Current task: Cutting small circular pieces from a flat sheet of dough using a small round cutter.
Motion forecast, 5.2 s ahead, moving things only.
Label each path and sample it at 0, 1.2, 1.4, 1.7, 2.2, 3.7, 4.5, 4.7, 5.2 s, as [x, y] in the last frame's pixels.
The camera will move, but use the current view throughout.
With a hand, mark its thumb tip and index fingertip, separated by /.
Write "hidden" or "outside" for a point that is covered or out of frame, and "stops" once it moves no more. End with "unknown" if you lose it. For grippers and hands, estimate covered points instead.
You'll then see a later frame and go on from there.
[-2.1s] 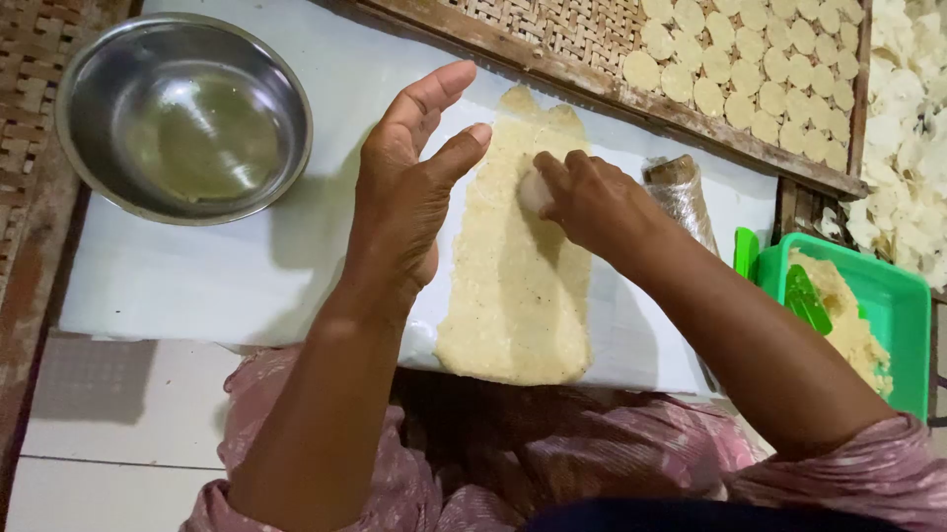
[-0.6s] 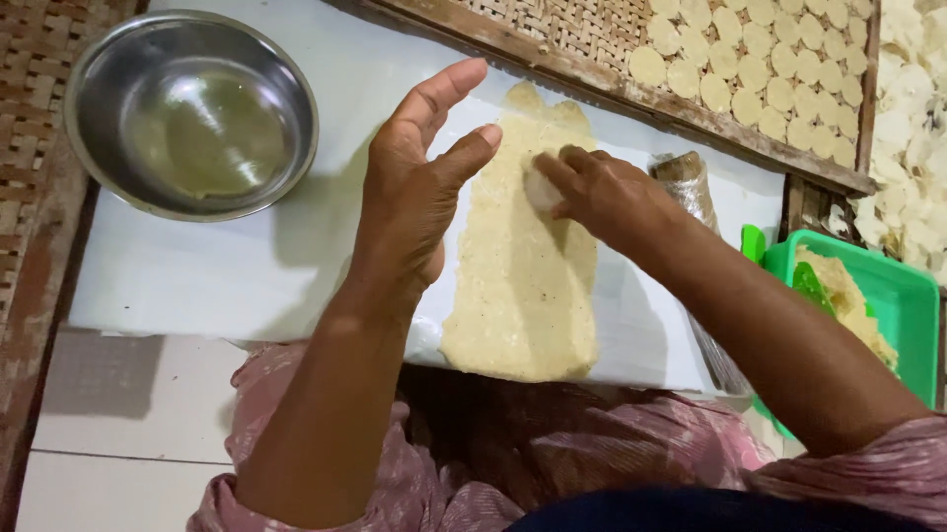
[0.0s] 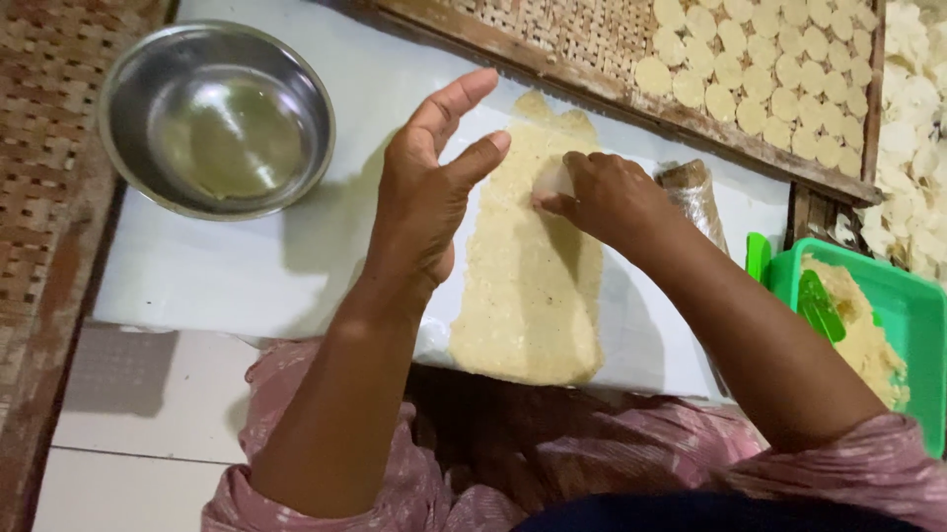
small round translucent white cutter: [553, 183] [546, 208] [521, 222] [512, 224] [509, 225] [509, 225] [588, 197] [584, 231] [555, 236]
left hand: [502, 152]/[491, 87] [511, 139]/[502, 77] [513, 138]/[507, 75] [514, 138]/[507, 73] [509, 139]/[501, 76] [510, 142]/[507, 81] stops
right hand: [542, 208]/[576, 181] [552, 234]/[540, 174] [529, 250]/[513, 191] [522, 250]/[510, 195] [528, 240]/[503, 196] [518, 267]/[502, 183] [590, 225]/[587, 164] [591, 261]/[578, 201] [568, 267]/[550, 209]

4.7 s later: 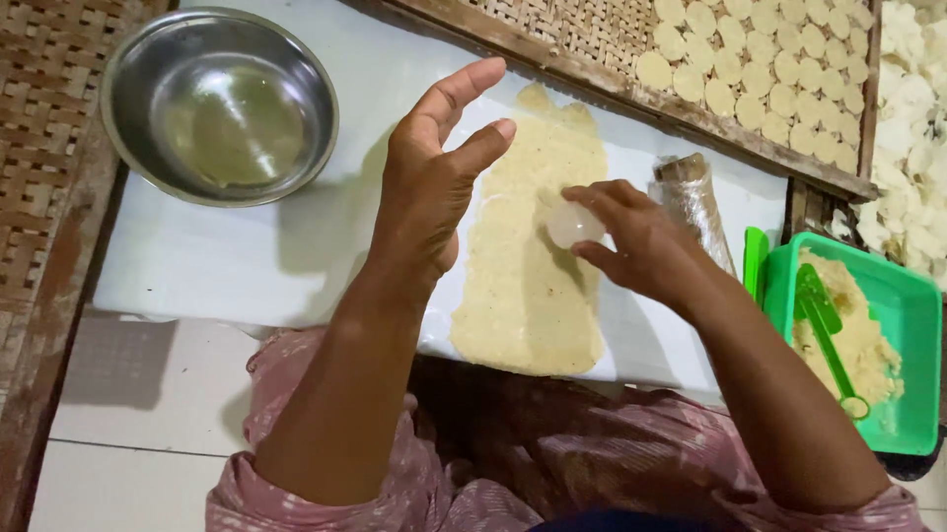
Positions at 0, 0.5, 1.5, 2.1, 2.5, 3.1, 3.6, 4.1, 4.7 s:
small round translucent white cutter: [574, 223] [546, 228] [530, 225] [531, 230] [533, 230] [534, 228] [536, 231] [603, 191] [510, 263]
right hand: [581, 253]/[568, 193] [559, 258]/[541, 201] [535, 254]/[548, 205] [544, 258]/[527, 203] [543, 261]/[531, 198] [531, 257]/[546, 194] [544, 254]/[532, 200] [606, 190]/[597, 175] [524, 290]/[504, 228]

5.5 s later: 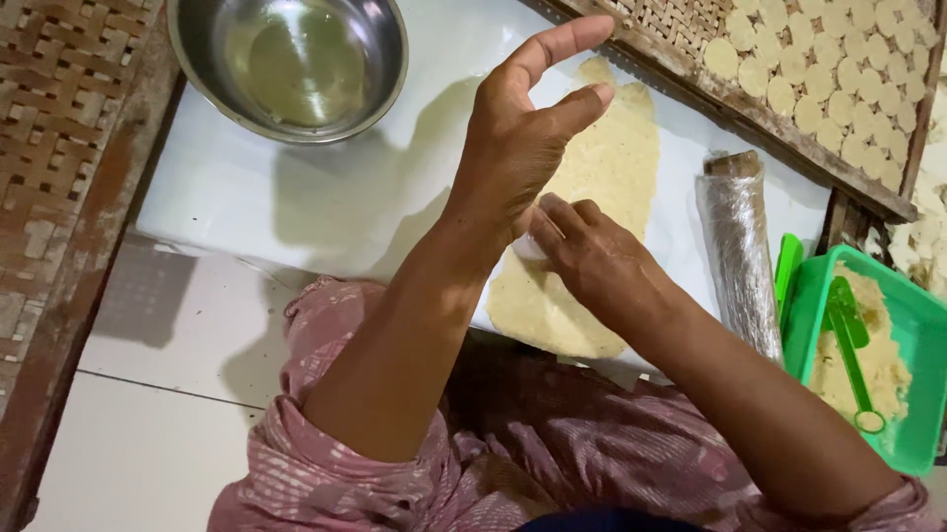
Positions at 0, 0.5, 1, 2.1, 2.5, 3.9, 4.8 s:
small round translucent white cutter: [533, 241] [532, 237] [536, 236] [537, 241] [539, 238] [625, 216] [573, 253]
right hand: [549, 265]/[530, 209] [537, 265]/[542, 203] [564, 264]/[524, 223] [540, 281]/[537, 200] [583, 253]/[527, 224] [624, 249]/[622, 180] [579, 283]/[578, 222]

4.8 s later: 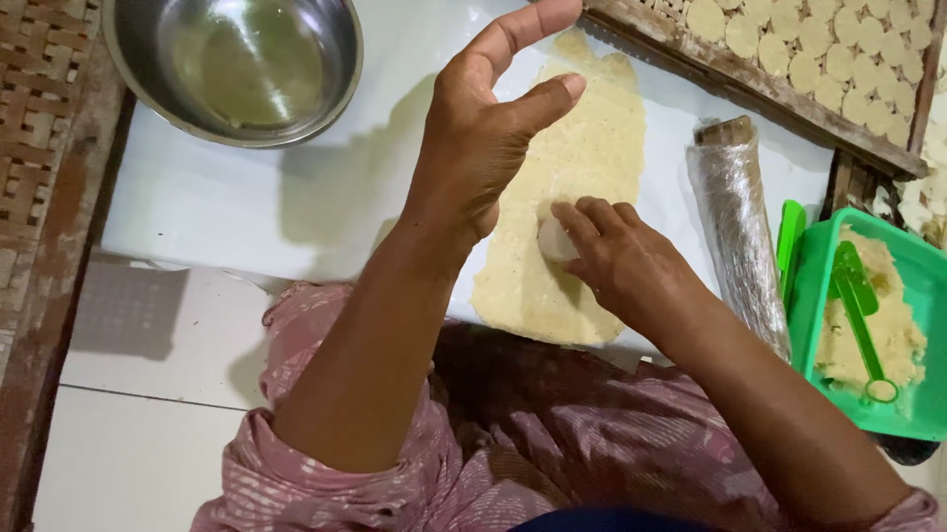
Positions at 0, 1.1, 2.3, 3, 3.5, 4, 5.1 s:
small round translucent white cutter: [559, 238] [556, 238] [566, 235] [555, 237] [559, 241] [556, 237] [502, 274]
right hand: [567, 268]/[562, 205] [598, 256]/[553, 209] [577, 271]/[547, 223] [564, 265]/[564, 217] [580, 274]/[541, 230] [550, 268]/[564, 209] [510, 308]/[505, 241]

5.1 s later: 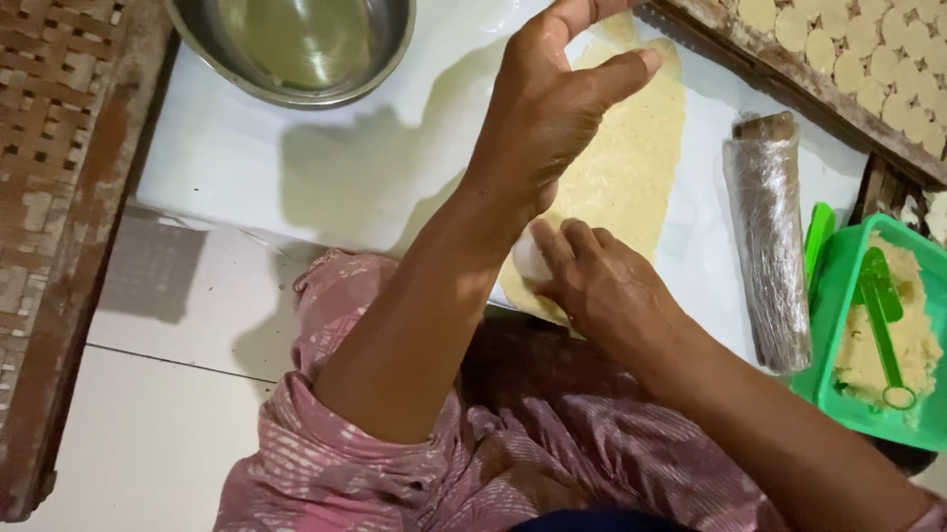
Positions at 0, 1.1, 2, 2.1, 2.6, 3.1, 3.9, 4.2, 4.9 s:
small round translucent white cutter: [534, 256] [541, 251] [537, 256] [539, 254] [553, 248] [721, 127] [688, 127] stops
left hand: [642, 65]/outside [646, 74]/[645, 6] [654, 84]/[672, 7] [655, 87]/[671, 8] [671, 91]/[676, 14] [676, 79]/[673, 4] [671, 86]/[684, 13] [676, 90]/[680, 19] [673, 91]/[688, 21]
right hand: [539, 291]/[541, 222] [594, 298]/[519, 253] [531, 275]/[548, 217] [519, 277]/[560, 217] [571, 286]/[539, 242] [715, 159]/[722, 88] [695, 160]/[685, 98] [691, 157]/[693, 101] [696, 159]/[685, 101]

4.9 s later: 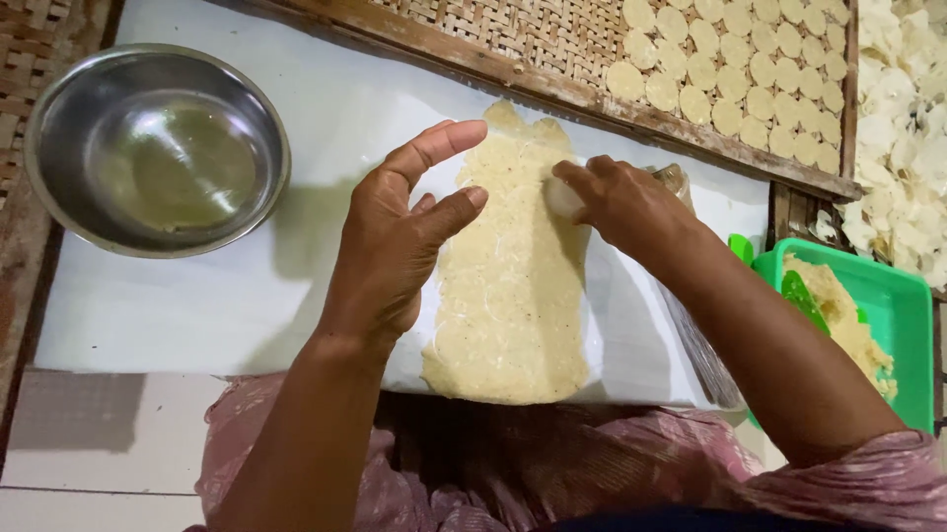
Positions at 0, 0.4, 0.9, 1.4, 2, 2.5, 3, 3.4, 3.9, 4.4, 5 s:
small round translucent white cutter: [564, 195] [563, 189] [565, 193] [604, 165] [571, 228] [553, 228] [551, 231] [553, 230] [551, 233] [551, 235] [563, 219]
right hand: [580, 216]/[555, 169] [568, 215]/[574, 165] [574, 214]/[559, 160] [606, 175]/[608, 143] [588, 254]/[564, 199] [569, 257]/[545, 204] [570, 251]/[551, 199] [575, 252]/[552, 202] [561, 261]/[557, 202] [587, 254]/[542, 212] [565, 242]/[573, 193]

